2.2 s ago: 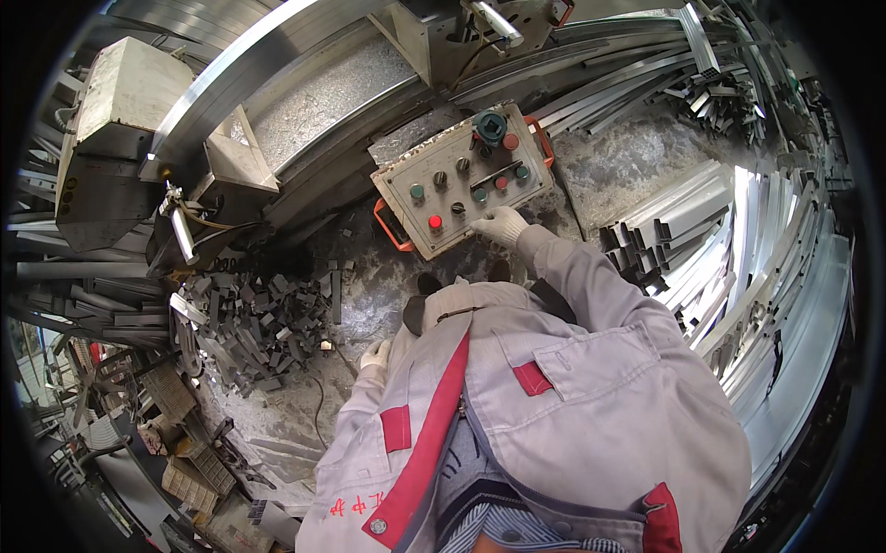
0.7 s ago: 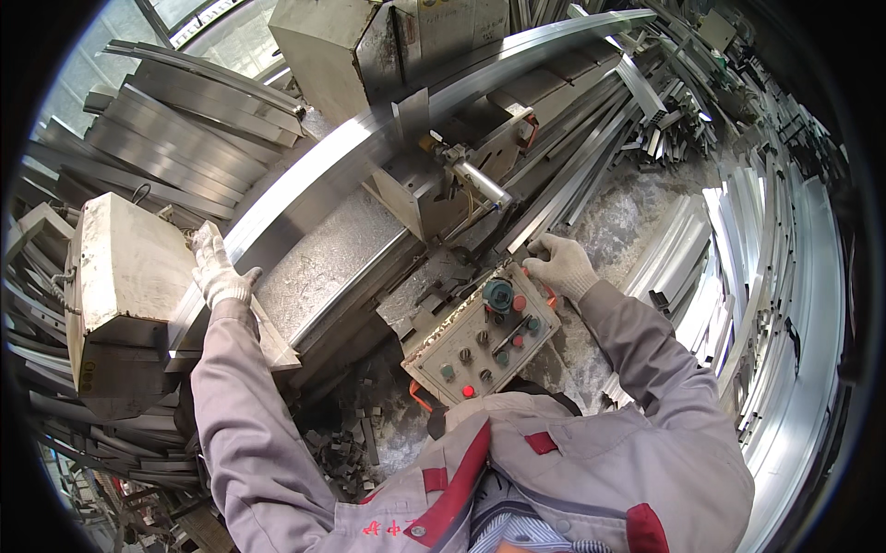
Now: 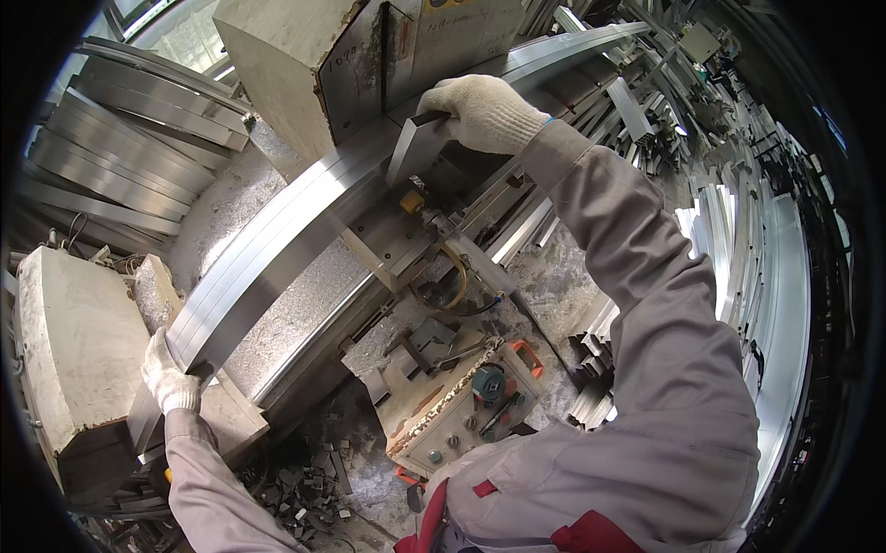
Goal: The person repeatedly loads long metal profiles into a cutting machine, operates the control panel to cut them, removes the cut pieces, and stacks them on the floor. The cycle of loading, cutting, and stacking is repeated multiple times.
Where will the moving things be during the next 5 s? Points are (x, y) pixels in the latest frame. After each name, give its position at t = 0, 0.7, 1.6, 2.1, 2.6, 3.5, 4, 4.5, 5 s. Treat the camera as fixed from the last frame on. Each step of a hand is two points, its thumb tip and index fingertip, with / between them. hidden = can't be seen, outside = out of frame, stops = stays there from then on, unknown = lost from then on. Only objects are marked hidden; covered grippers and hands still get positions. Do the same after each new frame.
bundle of cut aluminium profiles: (266, 253) (266, 253) (266, 253) (266, 253) (266, 253) (246, 280) (175, 356) outside outside
short metal spacer block: (414, 144) outside hidden hidden hidden hidden hidden hidden hidden
short metal spacer block: (143, 419) (143, 419) (143, 419) (137, 492) hidden hidden hidden hidden hidden
left hand: (200, 371)/(158, 328) (208, 372)/(166, 327) (186, 407)/(146, 394) (138, 489)/(122, 489) unknown
right hand: (443, 125)/(424, 109) outside (261, 297)/(204, 259) (267, 299)/(211, 255) (247, 302)/(206, 266) (249, 331)/(232, 319) (204, 383)/(181, 369) (223, 534)/(192, 521) outside

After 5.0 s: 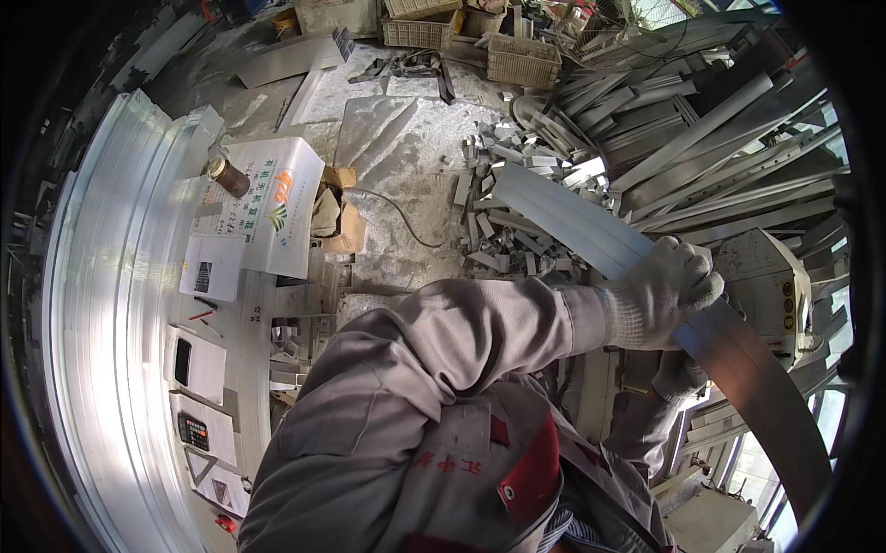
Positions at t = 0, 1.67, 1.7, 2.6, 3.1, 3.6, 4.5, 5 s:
bundle of cut aluminium profiles: (692, 315) (426, 9) (423, 8) outside (317, 1) (299, 22) (291, 42) (299, 41)
left hand: (693, 334)/(715, 284) outside/(420, 5) outside/(416, 4) outside outside/(314, 7) (289, 17)/(285, 33) (314, 29)/(306, 40) (308, 50)/(310, 60)
right hand: (691, 346)/(705, 329) outside outside outside outside (297, 10)/(295, 18) (306, 35)/(308, 41) (311, 39)/(316, 44)

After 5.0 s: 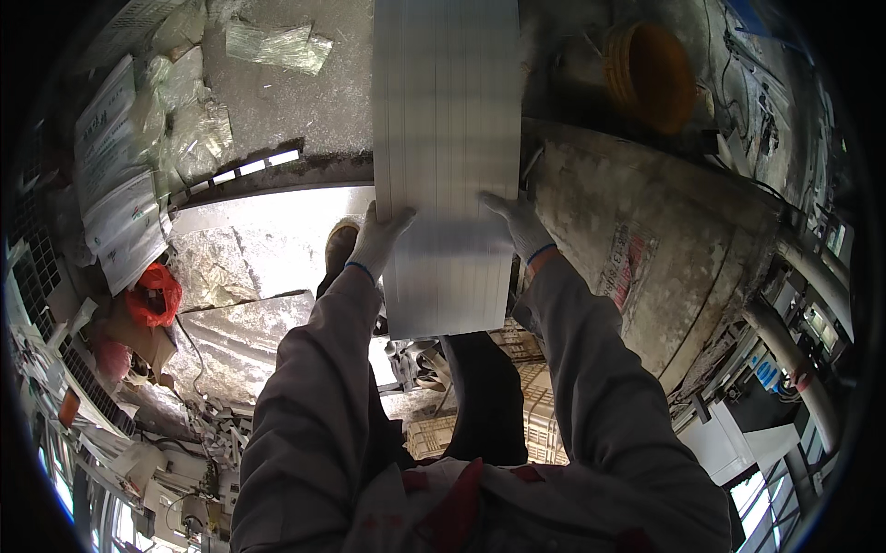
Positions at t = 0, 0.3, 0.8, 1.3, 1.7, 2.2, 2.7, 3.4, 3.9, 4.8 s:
bundle of cut aluminium profiles: (483, 149) (483, 147) (471, 119) (471, 119) (471, 119) (471, 119) (471, 119) hidden hidden hidden
left hand: (412, 209)/(397, 200) (398, 211)/(385, 204) (312, 326)/(297, 316) (253, 353)/(249, 333) (268, 448)/(271, 440) (256, 449)/(255, 436) (259, 479)/(263, 473) (244, 486)/(250, 479) (200, 467)/(204, 461) (165, 455)/(173, 450)
right hand: (483, 196)/(486, 190) (495, 203)/(496, 200) (511, 364)/(530, 341) (478, 424)/(500, 379) (461, 407)/(478, 370) (413, 425)/(430, 396) (242, 467)/(242, 454) (151, 428)/(145, 411) (113, 419)/(105, 403) (84, 402)/(83, 394)

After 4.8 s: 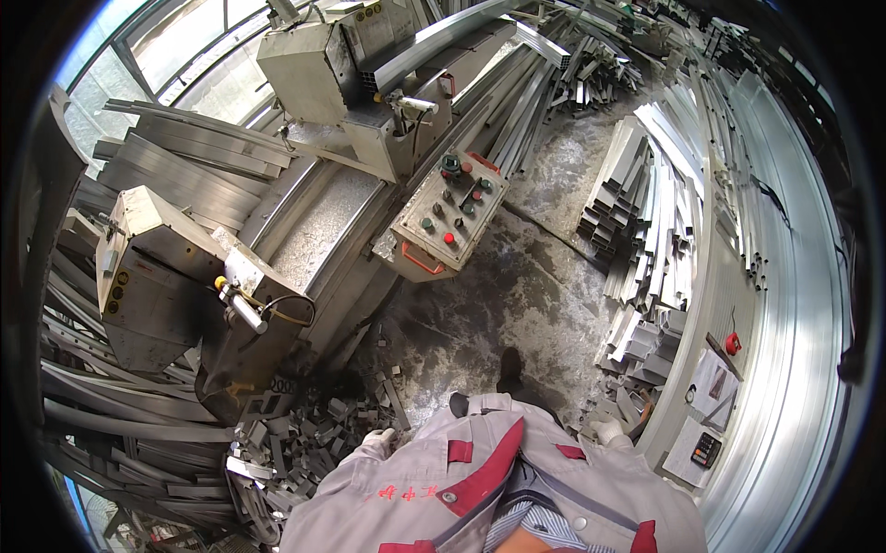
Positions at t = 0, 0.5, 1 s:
left hand: (397, 430)/(391, 435) (397, 340)/(392, 341) (368, 183)/(370, 185)
right hand: (589, 423)/(592, 421) (552, 221)/(553, 205) (424, 85)/(414, 70)

